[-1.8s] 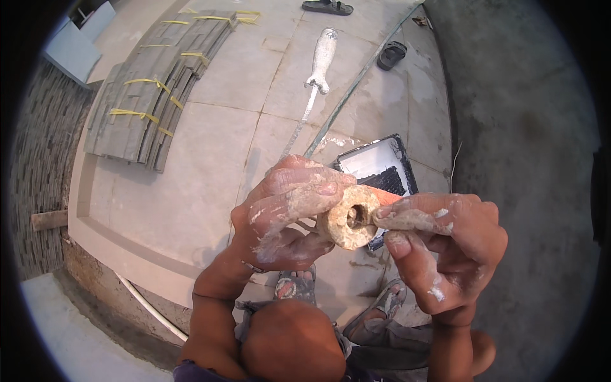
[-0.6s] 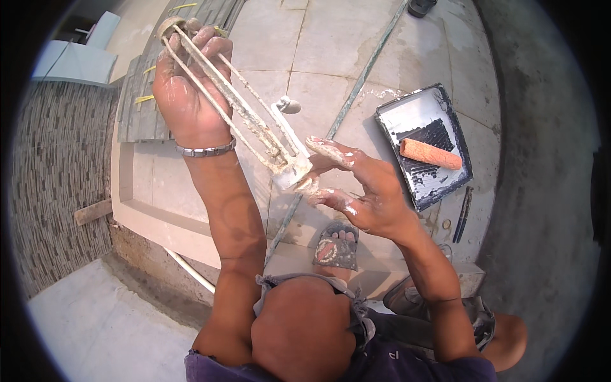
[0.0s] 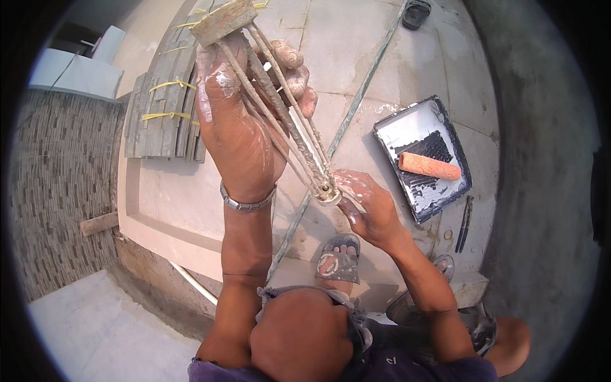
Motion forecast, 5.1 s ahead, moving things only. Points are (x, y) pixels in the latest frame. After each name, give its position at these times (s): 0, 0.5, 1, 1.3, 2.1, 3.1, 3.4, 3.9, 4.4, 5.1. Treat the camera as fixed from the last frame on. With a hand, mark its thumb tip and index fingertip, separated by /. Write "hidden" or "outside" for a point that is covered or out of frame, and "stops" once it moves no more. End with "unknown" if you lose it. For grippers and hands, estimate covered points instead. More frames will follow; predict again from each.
paint-crusted roller frame with white handle: (282, 119) (315, 167) (303, 151) (220, 227) (315, 168) (360, 186) (369, 187) (366, 181) (366, 177) (381, 183)
thin metal wire: hidden (430, 111) (291, 55) (295, 97) (300, 147) (368, 181) (378, 180) (372, 178) (378, 180) (385, 181)
left hand: (212, 63)/(252, 20) (264, 175)/(227, 72) (297, 157)/(258, 79) (213, 241)/(157, 205) (322, 171)/(290, 157) (371, 193)/(361, 171) (374, 192)/(366, 172) (372, 189)/(364, 168) (369, 185)/(362, 163) (381, 190)/(374, 170)
right hand: (336, 205)/(335, 180) (343, 215)/(348, 207) (335, 210)/(336, 192) (276, 232)/(265, 217) (398, 147)/(395, 144) (380, 185)/(375, 178) (391, 181)/(389, 173) (389, 179)/(393, 183) (390, 168)/(388, 170) (391, 183)/(396, 175)

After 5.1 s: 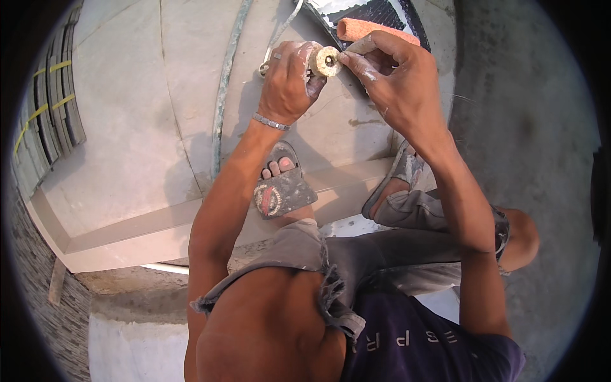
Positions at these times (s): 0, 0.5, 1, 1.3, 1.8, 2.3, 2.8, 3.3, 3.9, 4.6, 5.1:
paint-crusted roller frame with white handle: (323, 62) (335, 60) (309, 58) (282, 74) (273, 70) (284, 70) (296, 69) (265, 49) (286, 58) (305, 62) (268, 54)
thin metal wire: (339, 59) hidden hidden hidden hidden hidden hidden (290, 50) (300, 57) (320, 54) (308, 54)
left hand: (325, 72)/(308, 46) (337, 70)/(329, 44) (315, 71)/(299, 43) (285, 89)/(266, 64) (276, 88)/(264, 63) (294, 83)/(275, 64) (299, 83)/(281, 63) (275, 67)/(255, 49) (293, 72)/(277, 54) (302, 80)/(292, 60) (278, 71)/(257, 52)
right hand: (350, 61)/(355, 49) (355, 59)/(359, 55) (326, 82)/(328, 65) (305, 107)/(292, 83) (302, 95)/(291, 75) (308, 94)/(301, 74) (354, 90)/(320, 73) (334, 78)/(309, 51) (304, 61)/(313, 49) (334, 47)/(348, 43) (317, 67)/(291, 56)

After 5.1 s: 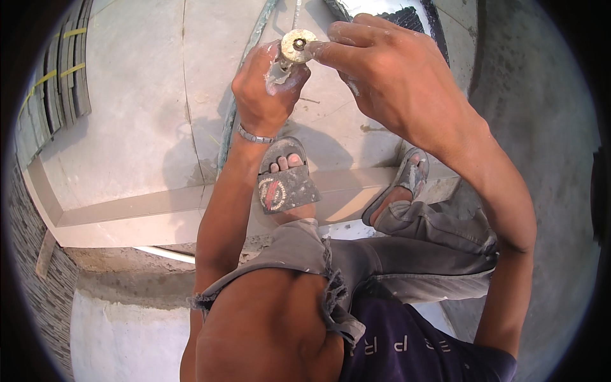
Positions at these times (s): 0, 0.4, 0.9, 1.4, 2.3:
paint-crusted roller frame with white handle: (296, 48) (307, 57) (298, 56) (302, 51) (325, 44)
thin metal wire: (343, 54) (333, 52) (320, 50) (318, 44) hidden
left hand: (302, 66)/(285, 43) (308, 75)/(298, 51) (296, 73)/(287, 47) (304, 69)/(292, 46) (328, 64)/(321, 38)
right hand: (349, 69)/(325, 53) (362, 71)/(342, 55) (359, 49)/(362, 53) (361, 33)/(363, 39) (356, 60)/(343, 46)

